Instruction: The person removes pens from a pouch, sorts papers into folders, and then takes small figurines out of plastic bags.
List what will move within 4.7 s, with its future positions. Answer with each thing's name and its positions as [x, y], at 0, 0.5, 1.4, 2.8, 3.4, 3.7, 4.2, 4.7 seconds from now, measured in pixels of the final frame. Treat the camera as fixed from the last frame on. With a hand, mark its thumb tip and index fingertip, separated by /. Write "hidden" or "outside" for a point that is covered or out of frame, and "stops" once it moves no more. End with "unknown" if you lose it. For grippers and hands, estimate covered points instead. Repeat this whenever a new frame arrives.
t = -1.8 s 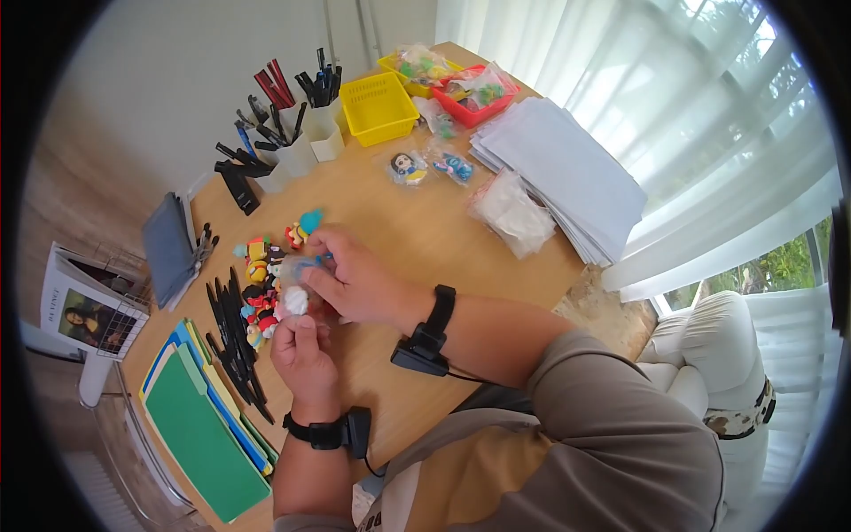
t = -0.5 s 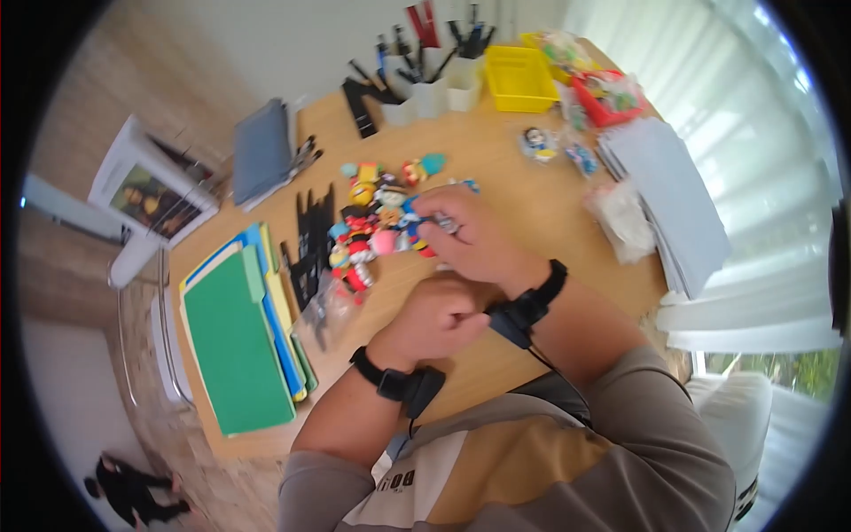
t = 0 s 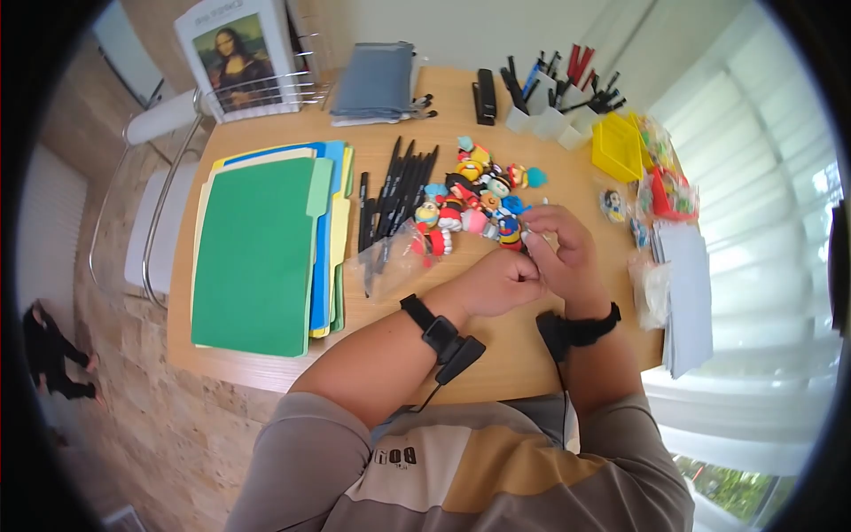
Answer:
clear zip bag: [392, 262] [382, 266] [564, 238] [647, 288] stops
grey-blue cartoon figurine: [527, 237] hidden hidden [548, 249] stops
clear zip bag with white label: [613, 205] [613, 205] [613, 205] [613, 205] [592, 194] [579, 188] [539, 214] [555, 223]
black and red mouse figurine with yellow bow: [613, 203] [613, 203] [613, 203] [613, 203] [593, 194] [580, 188] [546, 217] [562, 225]
left hand: [538, 294]/[525, 299] [512, 278]/[511, 280] [533, 252]/[533, 258] [538, 261]/[534, 272] [539, 267]/[543, 268] [538, 263]/[540, 266] [538, 261]/[539, 265] [525, 236]/[523, 221]
right hand: [530, 237]/[534, 228] [391, 260]/[363, 241] [580, 242]/[578, 245] [600, 314]/[617, 283] [593, 210]/[605, 194] [585, 200]/[596, 183] [553, 216]/[561, 208] [575, 224]/[570, 206]

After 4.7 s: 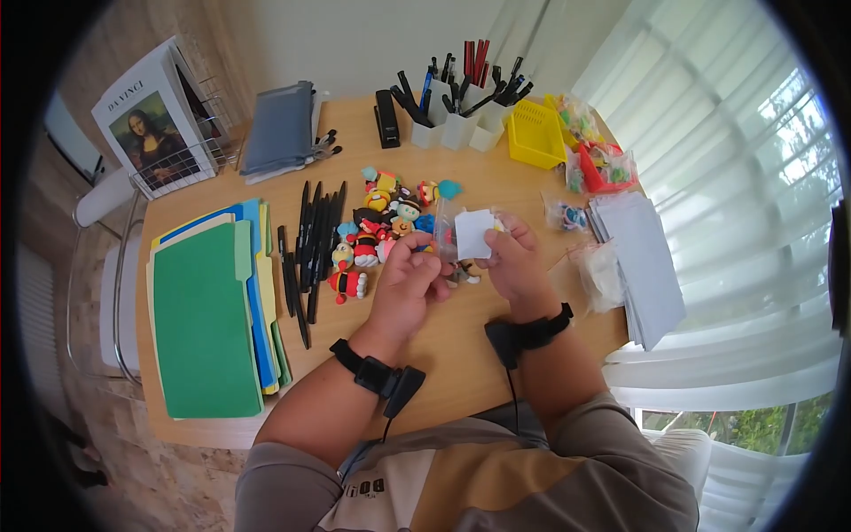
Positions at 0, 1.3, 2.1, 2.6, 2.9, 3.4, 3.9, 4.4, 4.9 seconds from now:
clear zip bag with white label: [469, 234] [451, 256] [450, 250] [451, 253] [454, 248] [440, 240] [455, 247] [463, 248] [496, 238]
black and red mouse figurine with yellow bow: [479, 234] [459, 253] [454, 256] [452, 258] [454, 255] [437, 246] [459, 241] [464, 244] [460, 265]
left hand: [435, 257]/[433, 242] [431, 260]/[435, 271] [431, 258]/[435, 270] [426, 261]/[430, 272] [424, 261]/[424, 268] [446, 263]/[435, 229] [454, 276]/[448, 235] [446, 275]/[449, 250] [458, 282]/[449, 254]
right hand: [488, 231]/[479, 214] [461, 238]/[463, 233] [454, 269]/[458, 267] [460, 259]/[462, 259] [467, 250]/[471, 250] [451, 262]/[453, 254] [487, 225]/[475, 223] [499, 233]/[489, 234] [533, 230]/[522, 226]

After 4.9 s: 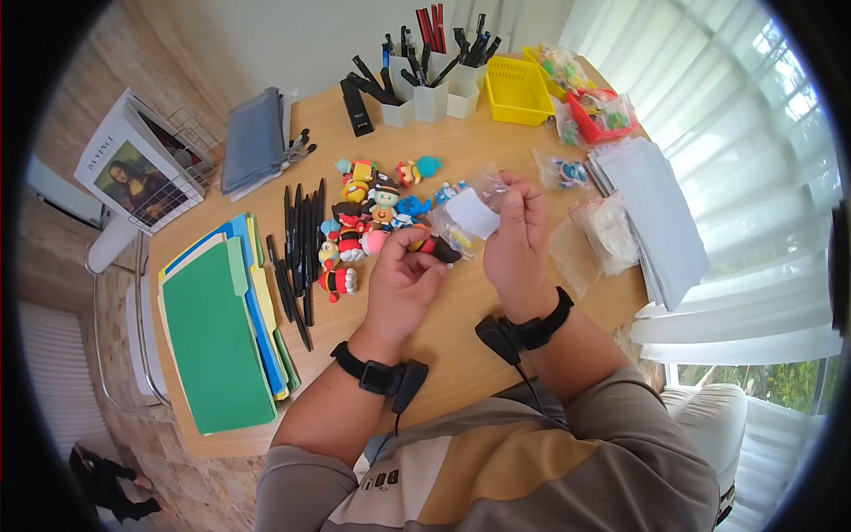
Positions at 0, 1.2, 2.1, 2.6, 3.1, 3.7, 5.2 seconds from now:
clear zip bag with white label: [471, 213] [441, 227] [535, 212] [565, 266] [569, 255] stops
left hand: [442, 265]/[428, 236] [429, 253]/[416, 218] [404, 238]/[402, 225] [410, 241]/[407, 229] [413, 244]/[410, 231] stops
right hand: [509, 198]/[497, 195] [490, 210]/[480, 208] [552, 243]/[561, 214] [575, 305]/[593, 280] [581, 286]/[595, 271] outside [594, 248]/[606, 213]

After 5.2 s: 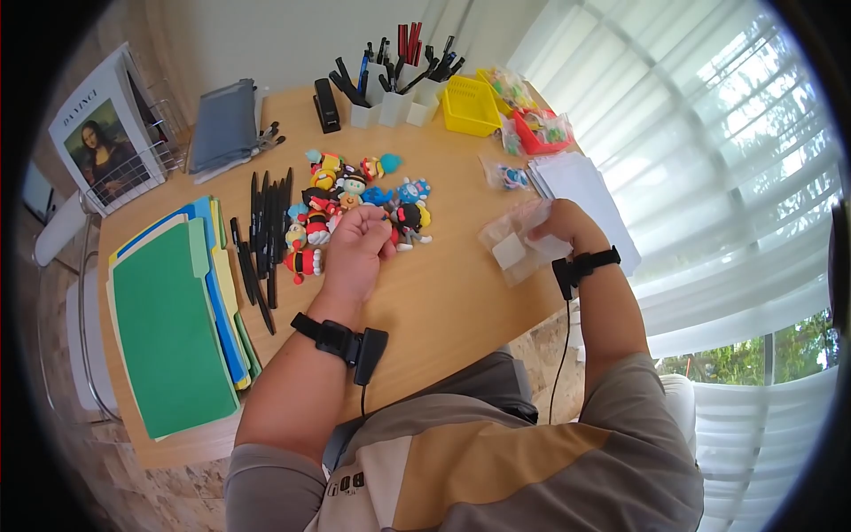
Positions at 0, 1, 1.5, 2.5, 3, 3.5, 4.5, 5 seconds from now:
stack of empty zip bags: [544, 229] [545, 225] [510, 253] [529, 254] stops
bagged dark figurine with white label: [511, 136] [511, 136] [511, 136] [511, 136] [511, 136] [513, 150] [474, 169] [470, 164]
right hand: [536, 240]/[545, 211] [550, 218]/[556, 203] [514, 251]/[515, 224] [533, 183]/[541, 163] [511, 136]/[509, 110] [499, 140]/[497, 123] [490, 184]/[469, 156] [470, 149]/[476, 141]

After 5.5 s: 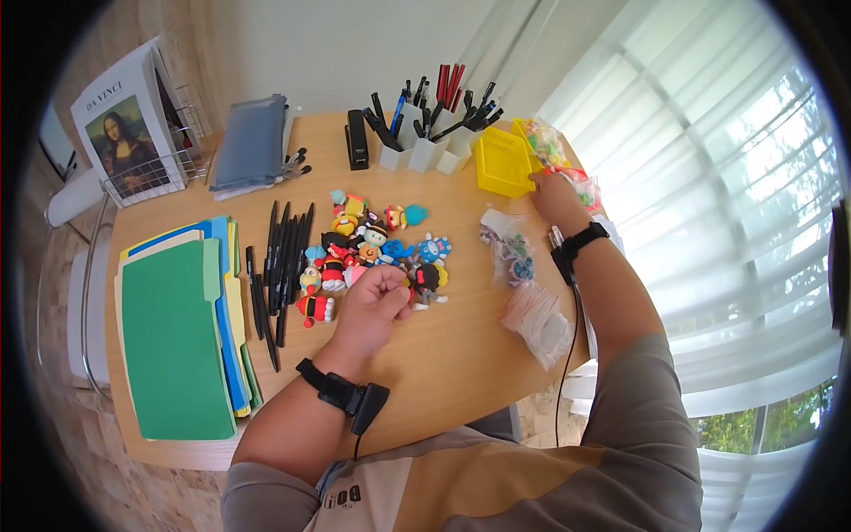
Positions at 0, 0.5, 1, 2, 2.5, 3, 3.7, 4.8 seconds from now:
red basket: [577, 190] [561, 191] [561, 191] [530, 199] [487, 214] [493, 201] [575, 169] [560, 195]
bunch of bagged colorful figurines: [584, 189] [570, 178] [567, 178] hidden hidden hidden [478, 213] [478, 213]
right hand: [539, 193]/[531, 184] [565, 192]/[586, 166] [565, 191]/[575, 177] [544, 222]/[539, 205] [532, 186]/[508, 191] [542, 168]/[525, 164] [611, 157]/[598, 167] [575, 188]/[581, 192]

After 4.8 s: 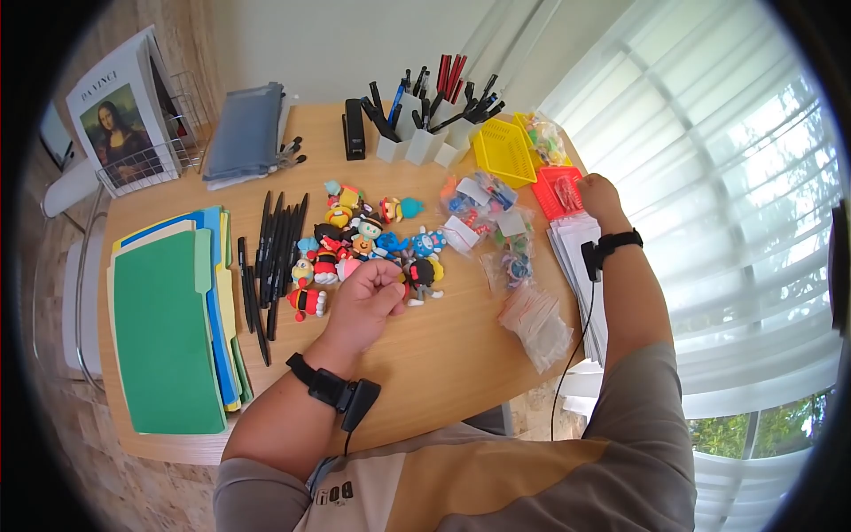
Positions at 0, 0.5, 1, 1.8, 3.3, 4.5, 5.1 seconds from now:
stack of empty zip bags: [536, 326] [536, 326] [536, 326] [536, 326] [531, 322] [597, 208] [563, 189]
right hand: [575, 185]/[581, 189] [557, 186]/[566, 193] [564, 177]/[576, 186] [576, 177]/[578, 182] [534, 329]/[557, 294] [603, 213]/[605, 203] [563, 192]/[568, 189]

